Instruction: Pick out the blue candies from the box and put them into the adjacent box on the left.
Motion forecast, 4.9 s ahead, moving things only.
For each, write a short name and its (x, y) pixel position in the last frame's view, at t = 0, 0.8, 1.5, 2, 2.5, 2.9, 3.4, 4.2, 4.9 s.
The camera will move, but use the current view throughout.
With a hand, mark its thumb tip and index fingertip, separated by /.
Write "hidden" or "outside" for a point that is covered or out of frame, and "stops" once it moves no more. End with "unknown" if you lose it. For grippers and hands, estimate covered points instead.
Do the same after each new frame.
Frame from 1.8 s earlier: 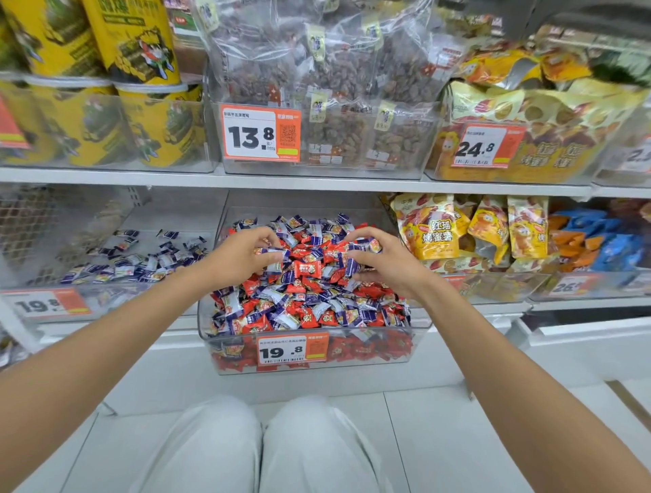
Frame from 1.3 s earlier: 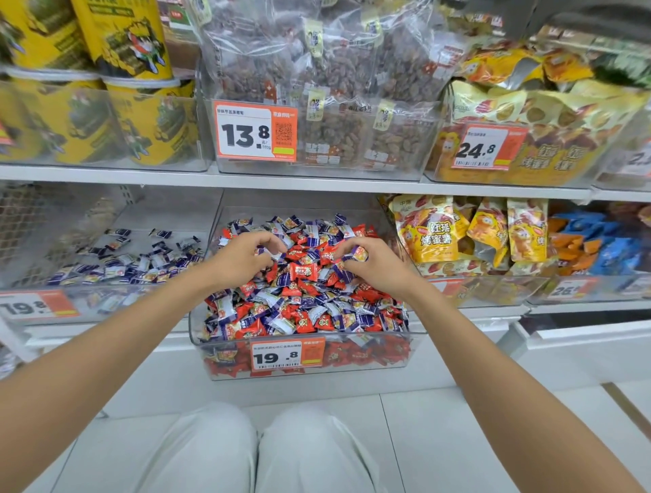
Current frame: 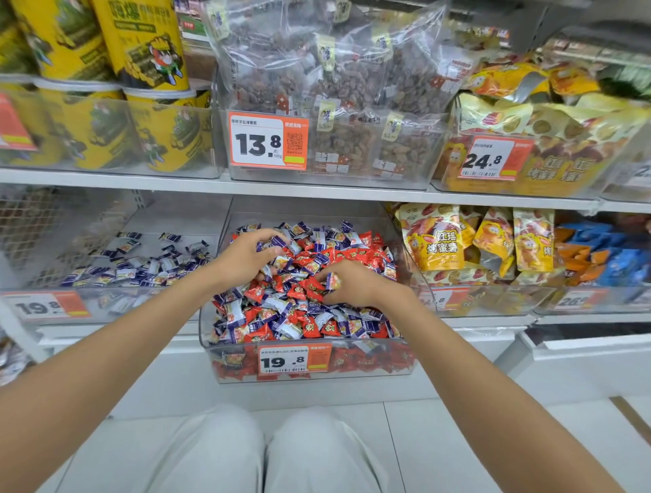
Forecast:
handful of blue-wrapped candies: (273, 245) (278, 268) (219, 255) (177, 249) (106, 253) hidden hidden hidden hidden
handful of blue-wrapped candies: (331, 282) (376, 281) (342, 256) (252, 235) (167, 247) hidden hidden hidden hidden
red-wrapped candy: hidden hidden hidden hidden hidden outside (300, 489) (277, 389) hidden
left hand: (281, 243)/(291, 237) (293, 283)/(296, 276) (238, 263)/(239, 255) (195, 257)/(194, 247) (112, 263)/(117, 251) (144, 376)/(147, 379) (226, 480)/(229, 477) (199, 370)/(204, 361) (291, 231)/(290, 217)
right hand: (322, 301)/(315, 281) (362, 300)/(365, 274) (330, 265)/(327, 271) (236, 245)/(234, 244) (168, 263)/(163, 237) (173, 373)/(161, 371) outside/(296, 466) (297, 352)/(291, 325) (332, 235)/(323, 224)

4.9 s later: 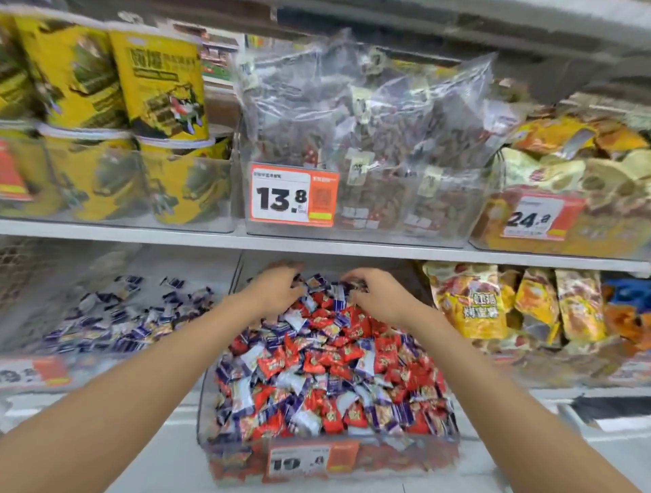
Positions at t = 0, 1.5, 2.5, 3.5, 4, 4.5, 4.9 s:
handful of blue-wrapped candies: hidden (300, 324) (291, 319) (283, 363) (281, 344) (265, 333) (174, 314)
handful of blue-wrapped candies: hidden (374, 357) (346, 329) (372, 369) (394, 335) (382, 328) (290, 304)
left hand: (307, 286)/(306, 268) (317, 341)/(305, 314) (307, 332)/(304, 318) (299, 385)/(303, 364) (298, 361)/(299, 353) (283, 342)/(297, 319) (193, 322)/(190, 310)
right hand: (354, 292)/(343, 278) (358, 375)/(366, 357) (336, 347)/(345, 340) (356, 399)/(355, 374) (374, 341)/(370, 326) (364, 342)/(358, 323) (269, 315)/(270, 304)

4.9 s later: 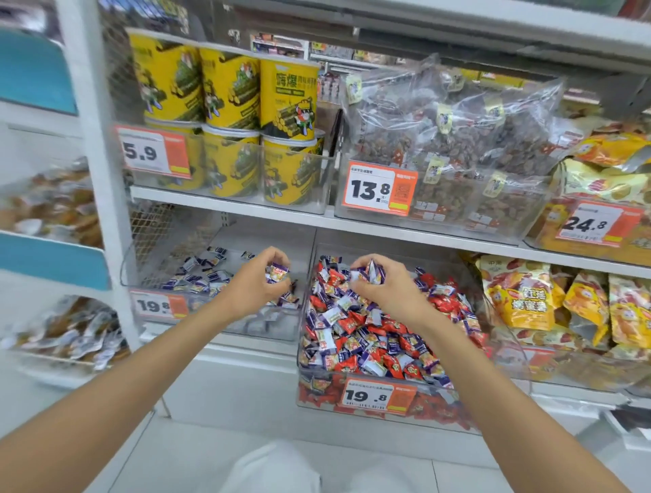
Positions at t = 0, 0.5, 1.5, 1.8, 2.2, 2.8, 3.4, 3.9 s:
handful of blue-wrapped candies: (277, 273) (206, 258) hidden hidden hidden hidden hidden hidden
handful of blue-wrapped candies: (369, 273) (260, 262) hidden hidden hidden hidden hidden hidden
handful of blue-wrapped candies: hidden hidden (362, 310) (366, 327) (365, 323) (375, 303) (368, 275) (342, 295)
handful of blue-wrapped candies: hidden hidden hidden (402, 337) (405, 328) (443, 317) (426, 336) (430, 329)
left hand: (289, 282)/(288, 272) (222, 271)/(217, 250) (377, 321)/(371, 313) (379, 349)/(381, 334) (379, 343)/(373, 339) (389, 315)/(393, 302) (377, 283)/(380, 277) (350, 305)/(352, 304)
right hand: (352, 280)/(353, 272) (252, 275)/(254, 247) (416, 330)/(417, 333) (391, 346)/(390, 335) (394, 350)/(399, 336) (449, 319)/(441, 313) (415, 353)/(417, 327) (424, 335)/(427, 326)

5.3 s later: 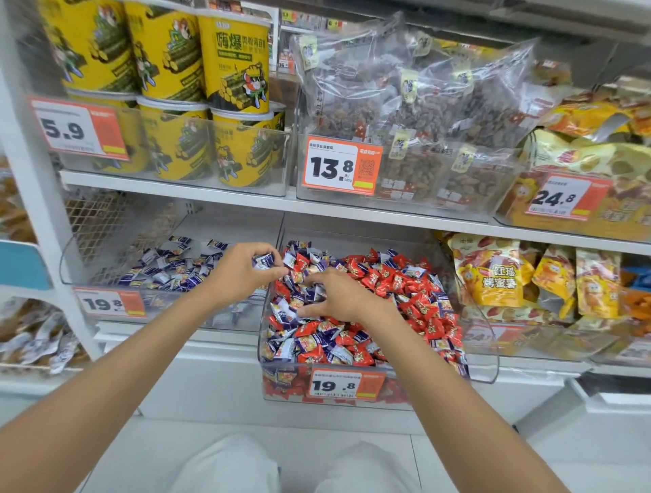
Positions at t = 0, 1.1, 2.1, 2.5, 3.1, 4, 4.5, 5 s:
handful of blue-wrapped candies: (264, 261) (343, 284) (211, 249) (188, 250) hidden hidden hidden hidden
handful of blue-wrapped candies: (314, 293) (404, 291) (309, 263) (216, 248) hidden hidden hidden hidden
handful of blue-wrapped candies: hidden hidden hidden hidden hidden (333, 273) (344, 297) (336, 270)
handful of blue-wrapped candies: hidden hidden hidden hidden hidden hidden (403, 346) (434, 294)
left hand: (289, 271)/(280, 274) (353, 302)/(351, 283) (231, 257)/(227, 245) (200, 268)/(192, 238) (296, 262)/(301, 256) (346, 289)/(339, 271) (355, 320)/(350, 272) (348, 284)/(343, 279)
right hand: (296, 315)/(305, 286) (393, 290)/(388, 281) (288, 270)/(287, 261) (201, 266)/(208, 233) (363, 275)/(356, 270) (409, 297)/(398, 291) (400, 364)/(389, 331) (418, 300)/(422, 300)

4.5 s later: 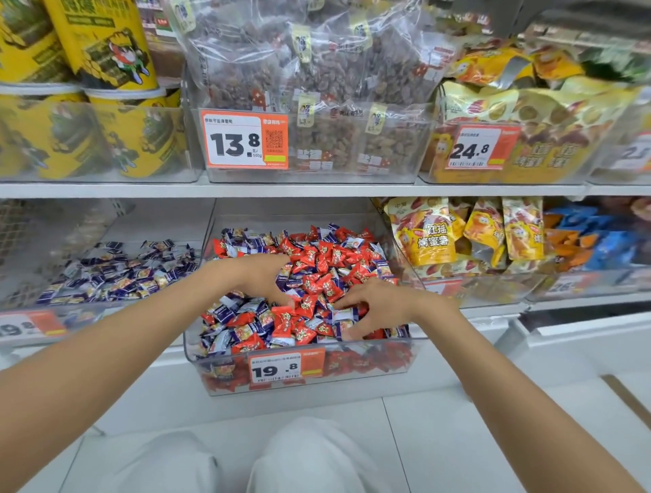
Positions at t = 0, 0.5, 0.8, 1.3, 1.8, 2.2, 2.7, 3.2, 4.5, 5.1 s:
handful of blue-wrapped candies: (284, 278) (266, 253) (256, 251) (241, 244) (264, 288) (250, 258) (253, 288) (229, 242) (207, 241) (99, 253)
handful of blue-wrapped candies: (345, 318) (367, 261) (368, 263) (348, 278) (327, 298) (343, 279) (332, 300) (329, 271) (314, 252) (181, 248)
left hand: (295, 300)/(288, 252) (280, 265)/(274, 261) (272, 258)/(269, 258) (256, 244)/(259, 239) (275, 304)/(277, 295) (264, 268)/(251, 266) (258, 305)/(259, 290) (245, 253)/(236, 253) (223, 247)/(218, 248) (109, 253)/(99, 255)
right hand: (341, 336)/(332, 306) (352, 271)/(357, 270) (354, 272)/(359, 278) (344, 290)/(338, 286) (317, 313)/(320, 291) (338, 294)/(336, 288) (316, 317)/(335, 304) (313, 280)/(306, 285) (294, 272)/(298, 257) (172, 267)/(161, 252)

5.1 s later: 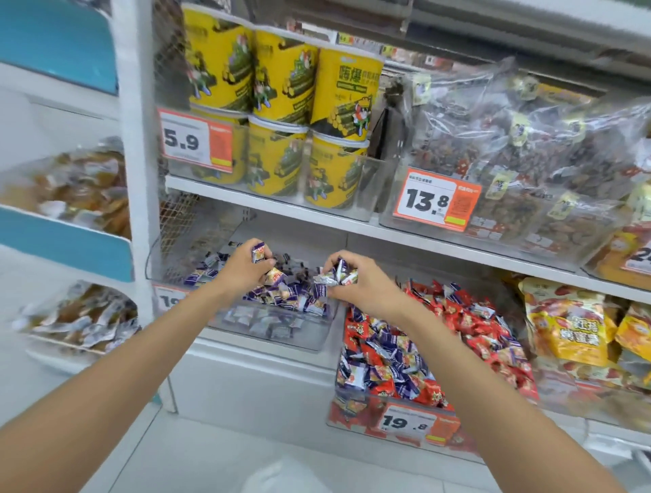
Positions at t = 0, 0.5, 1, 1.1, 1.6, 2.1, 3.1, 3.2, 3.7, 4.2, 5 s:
handful of blue-wrapped candies: (264, 260) (244, 259) hidden hidden hidden hidden hidden hidden hidden hidden hidden
handful of blue-wrapped candies: (339, 275) (298, 271) hidden hidden hidden hidden hidden hidden hidden hidden hidden
handful of blue-wrapped candies: hidden hidden hidden hidden hidden (391, 302) (354, 277) (360, 282) (373, 284) (405, 327) (406, 303)
handful of blue-wrapped candies: hidden hidden hidden hidden hidden (456, 335) (408, 333) (398, 345) (420, 329) (488, 328) (496, 337)
left hand: (270, 261)/(266, 262) (254, 269)/(256, 257) (393, 291)/(396, 281) (400, 296)/(397, 279) (408, 305)/(402, 306) (401, 313)/(405, 297) (358, 280)/(372, 271) (364, 286)/(377, 275) (386, 287)/(390, 285) (421, 354)/(408, 330) (420, 310)/(419, 304)
right hand: (330, 292)/(327, 277) (309, 268)/(299, 251) (470, 314)/(456, 306) (477, 318)/(466, 312) (486, 334)/(471, 326) (444, 340)/(452, 340) (412, 351)/(384, 330) (400, 370)/(370, 331) (411, 354)/(401, 325) (471, 347)/(470, 323) (481, 354)/(476, 329)

